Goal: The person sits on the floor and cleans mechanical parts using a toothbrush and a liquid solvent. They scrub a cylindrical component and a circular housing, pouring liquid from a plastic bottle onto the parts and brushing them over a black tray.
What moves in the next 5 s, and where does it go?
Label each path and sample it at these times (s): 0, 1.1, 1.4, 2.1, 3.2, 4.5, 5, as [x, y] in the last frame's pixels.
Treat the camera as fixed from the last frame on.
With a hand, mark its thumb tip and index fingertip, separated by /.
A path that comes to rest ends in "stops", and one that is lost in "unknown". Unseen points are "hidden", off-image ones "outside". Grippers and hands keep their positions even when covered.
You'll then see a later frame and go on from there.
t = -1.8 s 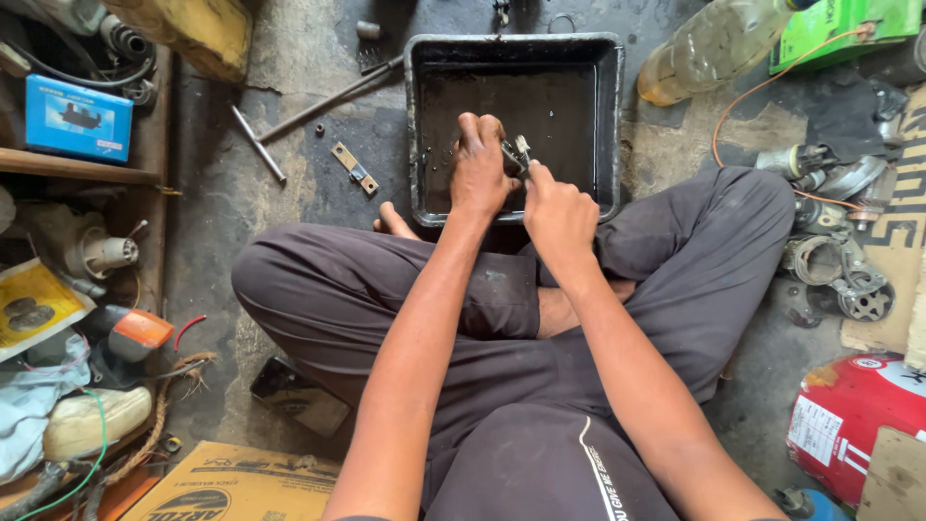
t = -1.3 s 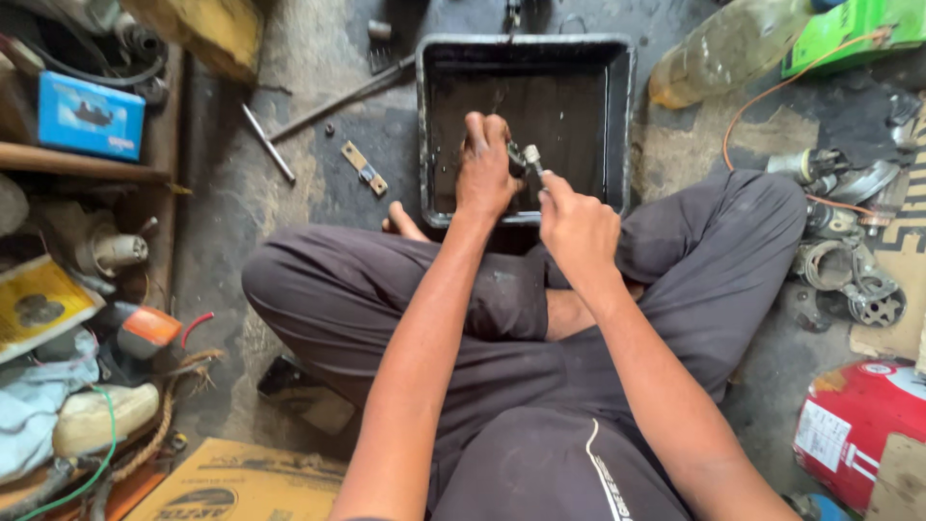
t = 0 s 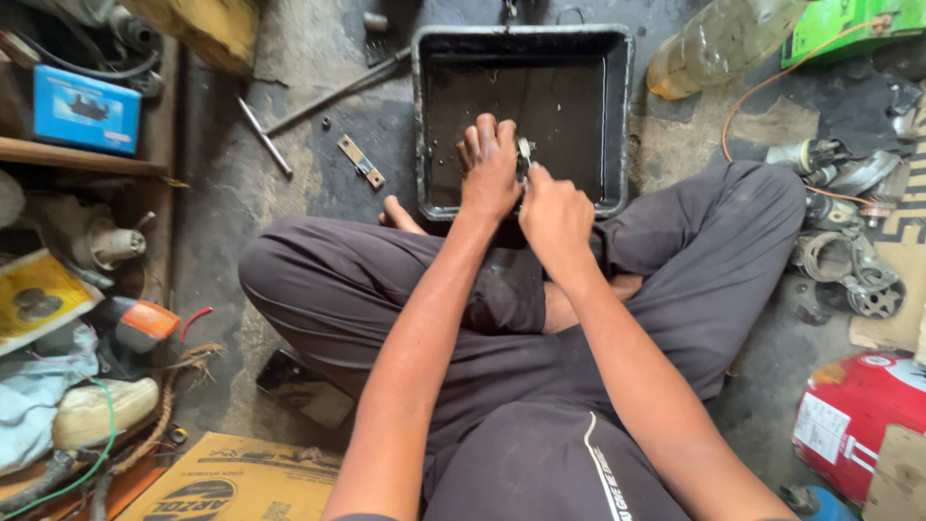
round metal housing: [512, 162] [501, 140] [497, 139] [507, 129] [504, 123] [503, 133] [508, 140]
toothbrush: [531, 171] [558, 147] [539, 156] [531, 155] [549, 172] [520, 147] [556, 165]
left hand: [520, 173]/[511, 128] [510, 171]/[488, 101] [516, 165]/[482, 100] [512, 158]/[491, 104] [512, 160]/[488, 98] [503, 158]/[493, 112] [525, 146]/[492, 124]
right hand: [530, 182]/[532, 172] [551, 157]/[552, 139] [544, 157]/[545, 147] [529, 154]/[529, 144] [557, 176]/[557, 167] [523, 153]/[523, 133] [554, 168]/[554, 151]

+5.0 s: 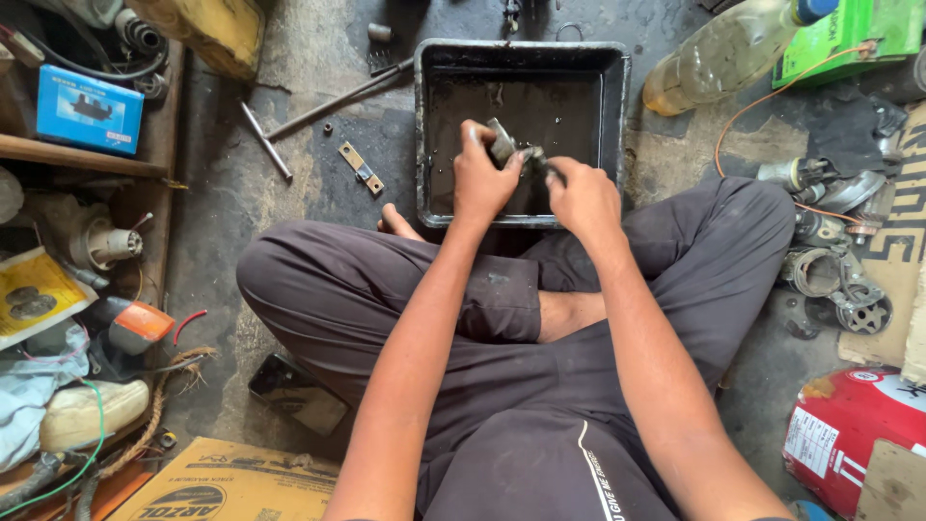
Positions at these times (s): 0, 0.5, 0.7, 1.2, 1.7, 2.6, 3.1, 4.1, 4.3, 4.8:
round metal housing: [503, 146] [507, 131] [515, 136] [511, 132] [509, 127] [502, 133] [504, 132] [507, 135] [513, 137] [489, 142]
toothbrush: [551, 171] [536, 160] [546, 157] [532, 151] [531, 149] [559, 162] [522, 158] [532, 152] [536, 137] [535, 184]
left hand: [520, 152]/[488, 131] [522, 160]/[489, 107] [521, 162]/[499, 121] [527, 161]/[504, 155] [527, 156]/[511, 140] [501, 129]/[493, 137] [501, 130]/[491, 137] [499, 129]/[493, 141] [506, 134]/[496, 146] [493, 129]/[487, 128]
right hand: [549, 174]/[548, 157] [539, 162]/[540, 144] [547, 171]/[549, 151] [533, 171]/[538, 145] [530, 165]/[535, 137] [557, 177]/[561, 157] [525, 170]/[530, 144] [536, 168]/[537, 137] [539, 166]/[539, 138] [537, 185]/[536, 168]

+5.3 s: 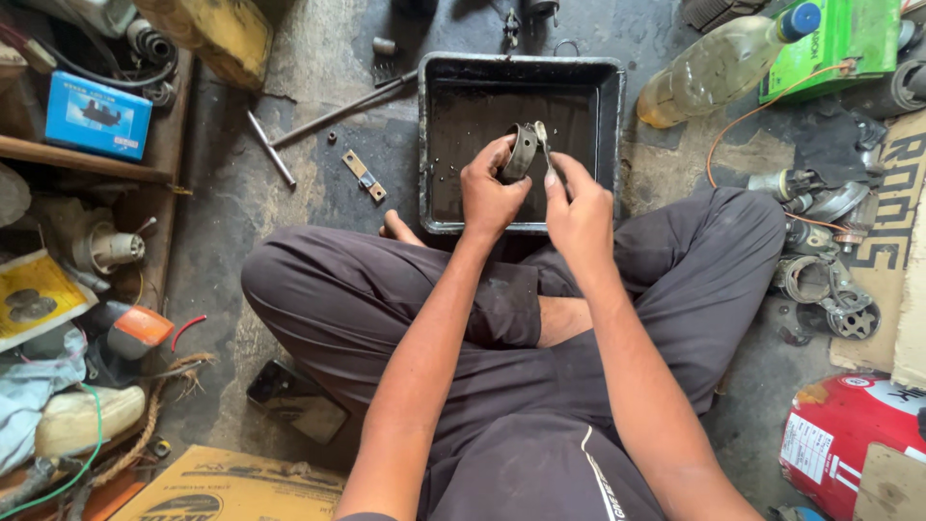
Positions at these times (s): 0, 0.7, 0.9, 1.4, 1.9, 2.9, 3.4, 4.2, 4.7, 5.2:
round metal housing: [518, 152] [512, 151] [511, 146] [496, 136] [513, 146] [540, 161] [511, 143] [515, 164] [515, 160] [524, 156]
toothbrush: [550, 162] [547, 200] [576, 166] [547, 178] [561, 192] [556, 202] [614, 190] [607, 232] stops
clear plastic bottle with blue cap: [716, 71] [716, 71] [716, 71] [716, 71] [716, 71] [716, 71] [716, 71] [727, 31] outside [853, 142]
left hand: [526, 173]/[517, 135] [525, 158]/[508, 155] [529, 157]/[517, 147] [519, 153]/[500, 141] [537, 173]/[486, 108] [546, 191]/[547, 136] [542, 163]/[496, 113] [510, 166]/[496, 144] [494, 138]/[517, 134] [507, 123]/[526, 117]
right hand: [553, 177]/[557, 156] [549, 198]/[548, 181] [566, 182]/[568, 166] [556, 190]/[558, 171] [558, 197]/[555, 183] [571, 217]/[564, 199] [614, 204]/[614, 191] [743, 48]/[643, 74] outside/[925, 37] [829, 134]/[837, 110]

